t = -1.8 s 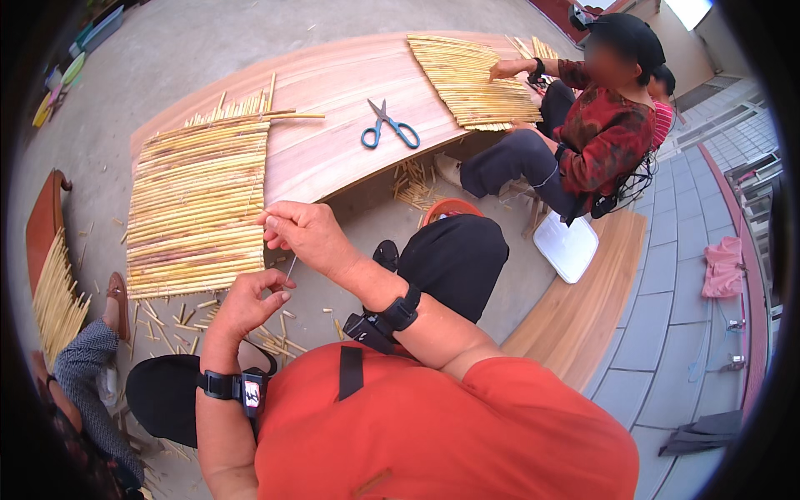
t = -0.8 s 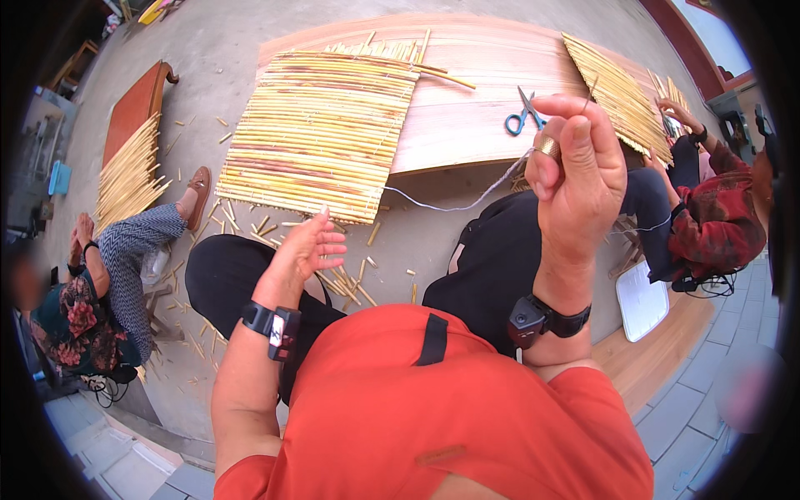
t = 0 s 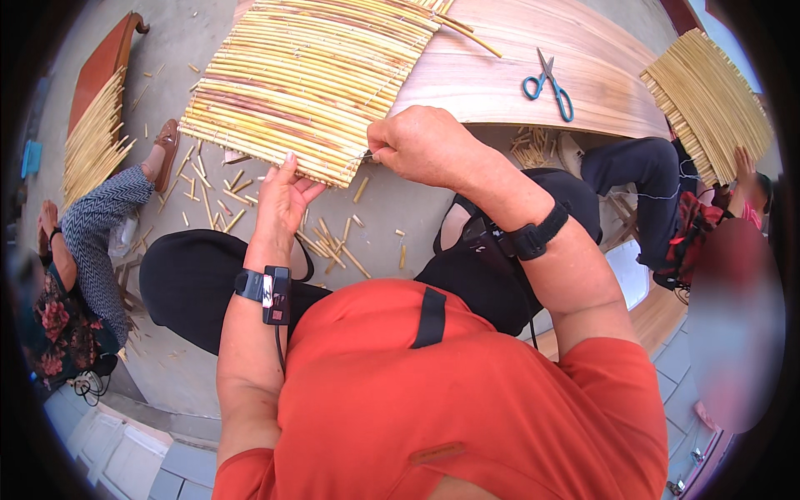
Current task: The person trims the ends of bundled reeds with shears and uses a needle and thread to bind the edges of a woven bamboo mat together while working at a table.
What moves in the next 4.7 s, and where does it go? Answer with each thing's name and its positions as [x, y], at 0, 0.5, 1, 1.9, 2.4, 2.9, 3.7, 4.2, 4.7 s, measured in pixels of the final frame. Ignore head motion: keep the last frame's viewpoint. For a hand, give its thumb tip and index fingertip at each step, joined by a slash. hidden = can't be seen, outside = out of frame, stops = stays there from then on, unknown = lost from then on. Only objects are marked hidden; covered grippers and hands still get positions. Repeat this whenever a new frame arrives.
woven reed mat: [310, 77] [299, 86] [294, 88] [300, 86] stops
needle with white thread: [369, 154] [356, 168] [355, 174] [356, 170] hidden hidden hidden hidden hidden
left hand: [293, 153]/[301, 149] [307, 146]/[314, 143] [312, 151]/[317, 148] [308, 150]/[324, 153] [307, 153]/[329, 156] unknown
right hand: [387, 146]/[387, 145] [370, 157]/[366, 159] [371, 163]/[367, 164] [373, 164]/[373, 167] [372, 162]/[372, 165] [372, 161]/[373, 164] [370, 170]/[369, 169] [356, 181]/[358, 177] [356, 184]/[354, 180]

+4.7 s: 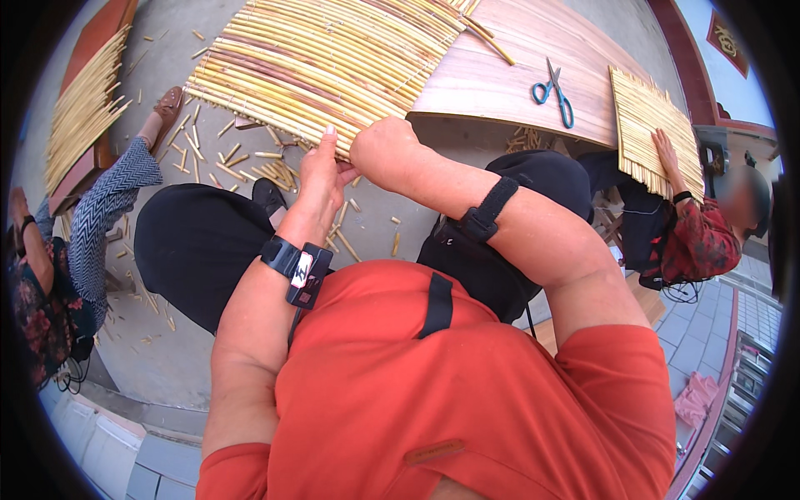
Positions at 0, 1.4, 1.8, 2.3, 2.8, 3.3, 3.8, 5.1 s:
woven reed mat: [325, 57] outside [431, 47] [412, 68] [416, 73] [448, 84] [470, 72] [469, 67]
left hand: [328, 128]/[346, 133] [469, 57]/[472, 45] [432, 140]/[435, 132] [318, 141]/[312, 133] [353, 145]/[351, 152] [390, 140]/[390, 140] [429, 121]/[425, 123] [410, 119]/[412, 124]
right hand: [377, 165]/[374, 161] [532, 59]/[483, 9] [462, 105]/[441, 107] [395, 192]/[387, 193] [371, 180]/[356, 179] [399, 152]/[388, 160] [433, 165]/[421, 148] [450, 173]/[433, 149]

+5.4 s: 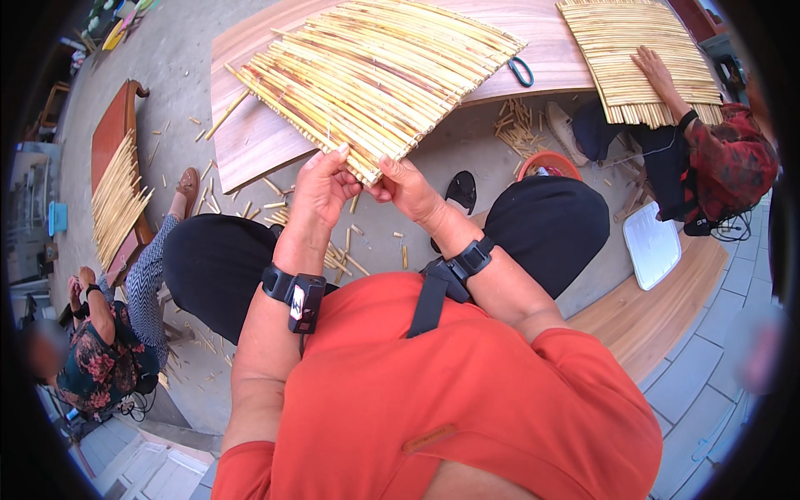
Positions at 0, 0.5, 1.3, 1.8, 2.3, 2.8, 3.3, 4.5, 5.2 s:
woven reed mat: [376, 77] [375, 79] [306, 97] [305, 99] [307, 97] [299, 102] [304, 99] [309, 81] [313, 74]
needle with white thread: hidden hidden [329, 164] [363, 166] [401, 75] [477, 82] [387, 179] [394, 142] [391, 133]
left hand: [341, 146]/[351, 147] [348, 148]/[353, 149] [338, 165]/[348, 164] [358, 165]/[361, 164] [359, 160]/[364, 162] [356, 162]/[360, 165] [358, 162]/[362, 169] [372, 149]/[371, 159] [393, 83]/[371, 62]
right hand: [379, 162]/[360, 160] [377, 161]/[364, 159] [385, 167]/[381, 159] [369, 170]/[374, 168] [398, 86]/[395, 99] [490, 91]/[480, 89] [391, 179]/[391, 182] [397, 133]/[397, 146] [389, 138]/[392, 155]

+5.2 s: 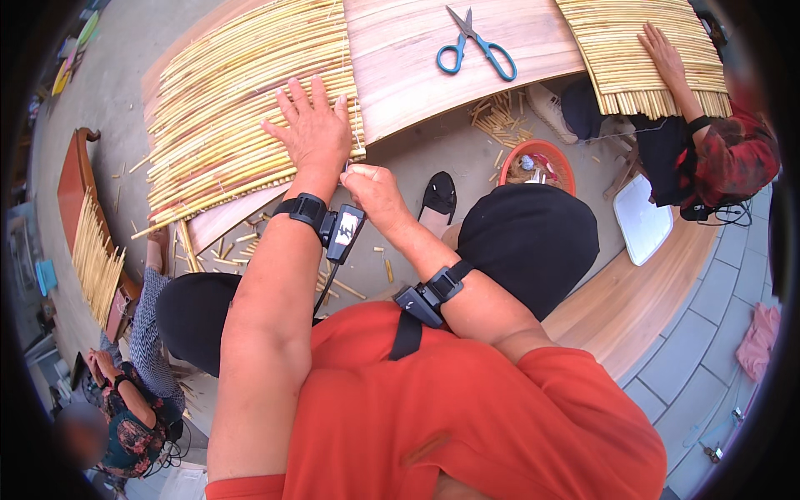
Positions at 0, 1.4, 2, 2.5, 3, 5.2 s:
woven reed mat: [250, 102] [241, 134] [241, 140] [235, 135] stops
needle with white thread: [346, 167] outside [170, 127] [211, 53] [240, 102] [215, 148]
left hand: [341, 99]/[312, 77] [306, 223]/[304, 212] [309, 243]/[304, 236] unknown

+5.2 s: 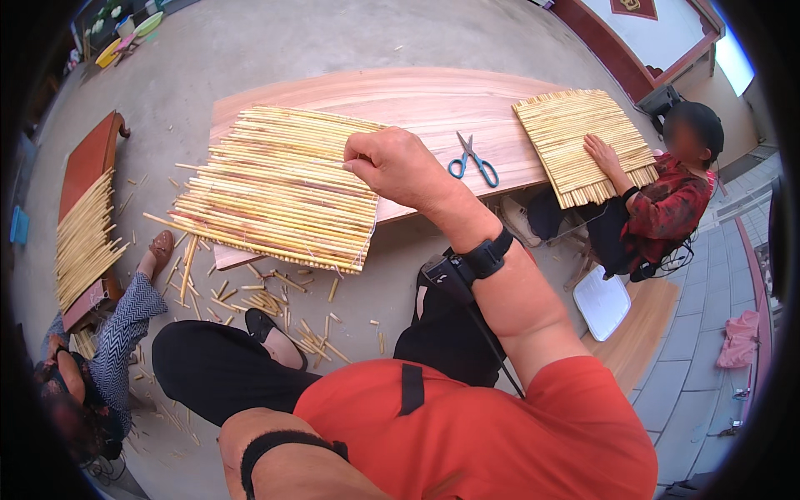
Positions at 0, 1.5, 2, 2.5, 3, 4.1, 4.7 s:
needle with white thread: [338, 160] [337, 161] hidden hidden hidden [373, 151] [447, 91]
right hand: [351, 161]/[358, 160] [353, 162]/[353, 163] [352, 164]/[354, 164] [359, 164]/[361, 165] [359, 168]/[360, 168] [384, 148]/[384, 150] [455, 85]/[452, 97]

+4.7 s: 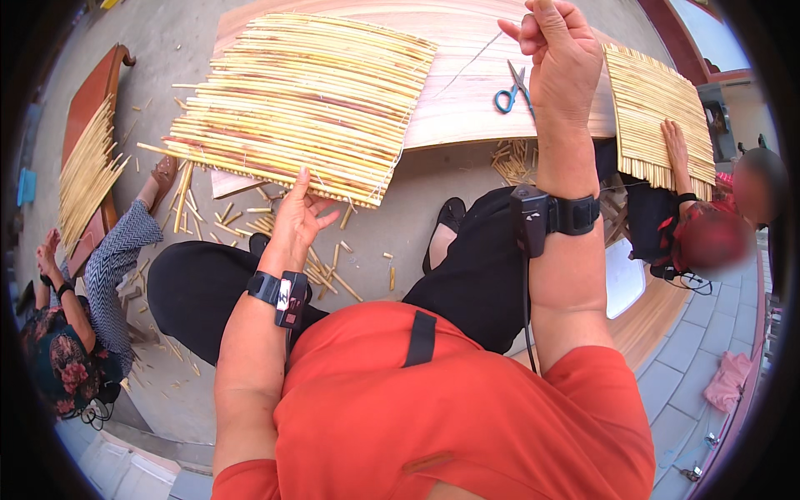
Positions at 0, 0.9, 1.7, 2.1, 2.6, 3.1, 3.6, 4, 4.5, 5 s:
woven reed mat: [306, 102] [300, 114] [300, 116] [300, 117] [300, 118] [300, 117] [297, 116] [292, 114] stops
needle with white thread: [525, 6] [372, 192] [375, 193] [373, 193] [372, 192] hidden hidden hidden hidden hidden
left hand: [306, 166]/[323, 177] [315, 168]/[344, 185] [315, 169]/[346, 182] [316, 169]/[345, 184] [316, 169]/[345, 184] [316, 169]/[345, 182] [316, 169]/[345, 181] [320, 167]/[348, 179] [318, 166]/[349, 177] [321, 164]/[353, 174]
right hand: [537, 1]/[531, 15] [392, 188]/[390, 187] [388, 182]/[388, 187] [384, 182]/[384, 187] [385, 182]/[384, 186] [387, 183]/[385, 182] [377, 194]/[375, 193] [384, 189]/[381, 184] [378, 193]/[378, 189] [382, 185]/[379, 180]

